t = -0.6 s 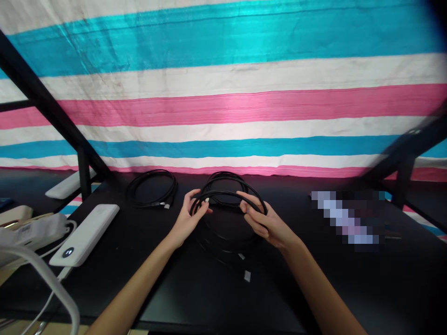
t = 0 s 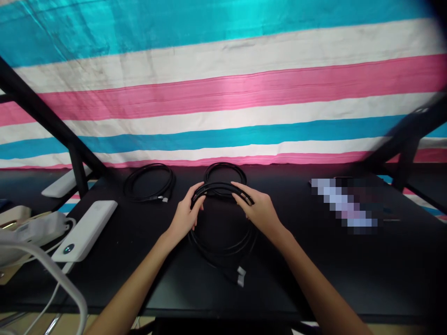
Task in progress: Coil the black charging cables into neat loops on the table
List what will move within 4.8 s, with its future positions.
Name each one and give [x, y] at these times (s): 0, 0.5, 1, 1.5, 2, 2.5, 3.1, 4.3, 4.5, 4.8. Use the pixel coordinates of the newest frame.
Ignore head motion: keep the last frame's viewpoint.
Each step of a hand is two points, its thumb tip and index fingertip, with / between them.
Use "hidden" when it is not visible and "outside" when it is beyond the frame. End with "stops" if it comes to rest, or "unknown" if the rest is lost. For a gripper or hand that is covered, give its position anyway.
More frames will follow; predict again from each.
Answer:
black charging cable: [223, 223] [223, 234] [228, 201] [237, 190] [235, 190] [237, 189] [233, 193] [221, 215] [223, 218] [222, 232]
left hand: [205, 197]/[204, 184] [208, 199]/[209, 198] [210, 198]/[196, 218] [219, 204]/[224, 213] [218, 204]/[217, 201] [223, 216]/[223, 203] [221, 210]/[224, 203] [206, 196]/[204, 189] [206, 199]/[204, 186] [208, 202]/[210, 190]
right hand: [234, 195]/[230, 184] [228, 199]/[223, 198] [256, 177]/[246, 181] [273, 173]/[259, 171] [270, 175]/[257, 174] [272, 180]/[261, 176] [265, 188]/[256, 183] [235, 191]/[235, 178] [236, 191]/[233, 183] [229, 198]/[224, 192]

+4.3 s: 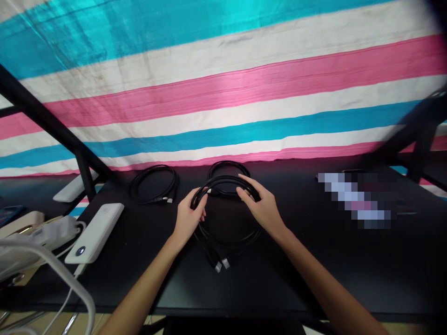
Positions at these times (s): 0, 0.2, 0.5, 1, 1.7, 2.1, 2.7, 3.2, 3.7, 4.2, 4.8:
black charging cable: [226, 214] [228, 217] [227, 232] [227, 235] [220, 219] [209, 202] [206, 199] [211, 203] [220, 204] [227, 217] [227, 232]
left hand: [210, 196]/[208, 188] [211, 199]/[208, 186] [212, 202]/[214, 190] [211, 201]/[215, 190] [195, 188]/[190, 207] [173, 185]/[184, 188] [172, 185]/[186, 180] [178, 184]/[176, 206] [190, 186]/[188, 204] [210, 195]/[211, 193] [211, 205]/[213, 192]
right hand: [239, 189]/[239, 176] [240, 190]/[236, 181] [234, 196]/[228, 190] [235, 197]/[223, 190] [231, 202]/[225, 189] [226, 209]/[221, 211] [224, 218]/[217, 208] [231, 222]/[214, 196] [232, 194]/[232, 199] [237, 189]/[240, 186] [234, 201]/[230, 187]

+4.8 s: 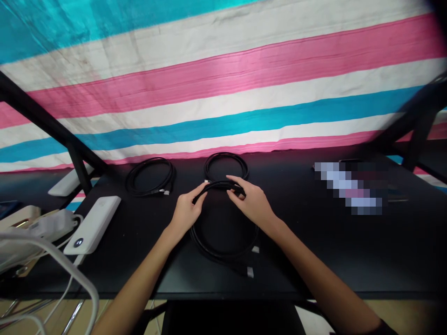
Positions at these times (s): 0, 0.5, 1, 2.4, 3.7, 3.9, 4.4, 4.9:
black charging cable: [223, 221] [226, 227] [226, 222] [227, 209] [224, 236] [225, 235] [223, 233] [219, 215]
left hand: [207, 196]/[209, 183] [211, 195]/[214, 189] [211, 193]/[211, 185] [208, 189]/[200, 177] [216, 196]/[220, 199] [212, 190]/[216, 205] [212, 191]/[214, 205] [190, 184]/[188, 195]
right hand: [230, 192]/[227, 178] [226, 190]/[228, 197] [234, 184]/[226, 178] [238, 178]/[238, 185] [226, 195]/[217, 191] [223, 195]/[217, 191] [226, 188]/[224, 199] [231, 182]/[242, 195]

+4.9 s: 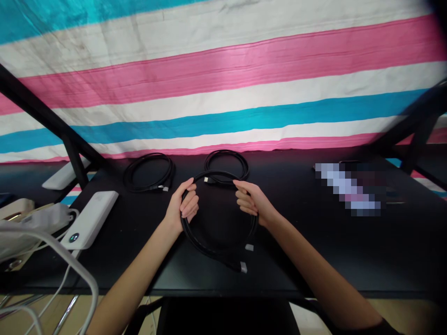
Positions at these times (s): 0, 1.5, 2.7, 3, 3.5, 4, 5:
black charging cable: [219, 213] [231, 184] [224, 174] [225, 173] [224, 173] [221, 183] [216, 200]
left hand: [190, 180]/[188, 192] [220, 195]/[224, 204] [208, 186]/[217, 194] [206, 186]/[214, 190] [206, 185]/[220, 193] [198, 182]/[206, 195] [187, 173]/[194, 187]
right hand: [232, 180]/[243, 193] [257, 171]/[271, 191] [246, 171]/[236, 185] [249, 172]/[239, 186] [247, 173]/[239, 190] [246, 170]/[241, 185] [231, 184]/[232, 192]

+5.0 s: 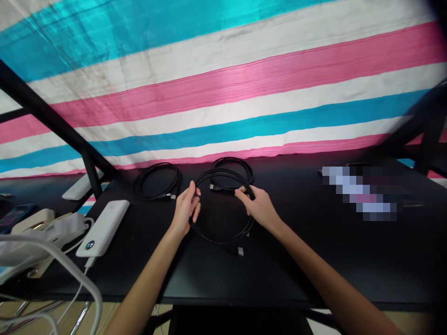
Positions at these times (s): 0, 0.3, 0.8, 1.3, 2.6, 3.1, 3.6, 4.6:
black charging cable: [222, 207] [223, 212] [227, 213] [229, 228] [234, 198] [227, 187] [227, 177] [234, 172]
left hand: [194, 181]/[200, 194] [200, 184]/[200, 199] [211, 191]/[210, 191] [212, 196]/[214, 191] [220, 195]/[227, 208] [212, 197]/[210, 192] unknown
right hand: [236, 190]/[238, 198] [238, 189]/[237, 181] [240, 187]/[237, 175] [238, 193]/[229, 186] [263, 172]/[258, 163] [250, 178]/[246, 173] [243, 182]/[246, 172] [252, 183]/[251, 173]

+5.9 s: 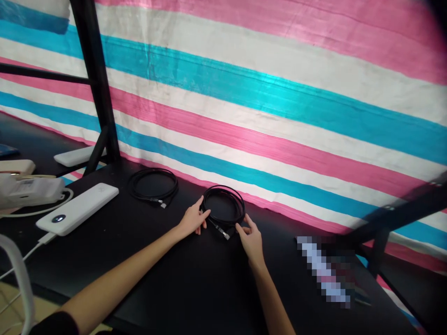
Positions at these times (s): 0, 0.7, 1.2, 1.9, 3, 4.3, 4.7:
black charging cable: [223, 207] [226, 209] [222, 208] [225, 215] [218, 245] [240, 221] [238, 221]
left hand: [211, 212]/[203, 195] [207, 207]/[202, 201] [207, 196]/[206, 199] [215, 203]/[214, 201] [217, 205]/[217, 214] [229, 216]/[232, 228] [235, 240]/[238, 251]
right hand: [237, 222]/[244, 213] [238, 219]/[241, 212] [240, 222]/[241, 214] [246, 218]/[244, 214] [235, 219]/[231, 215] [269, 214]/[268, 230] [264, 211]/[265, 229]

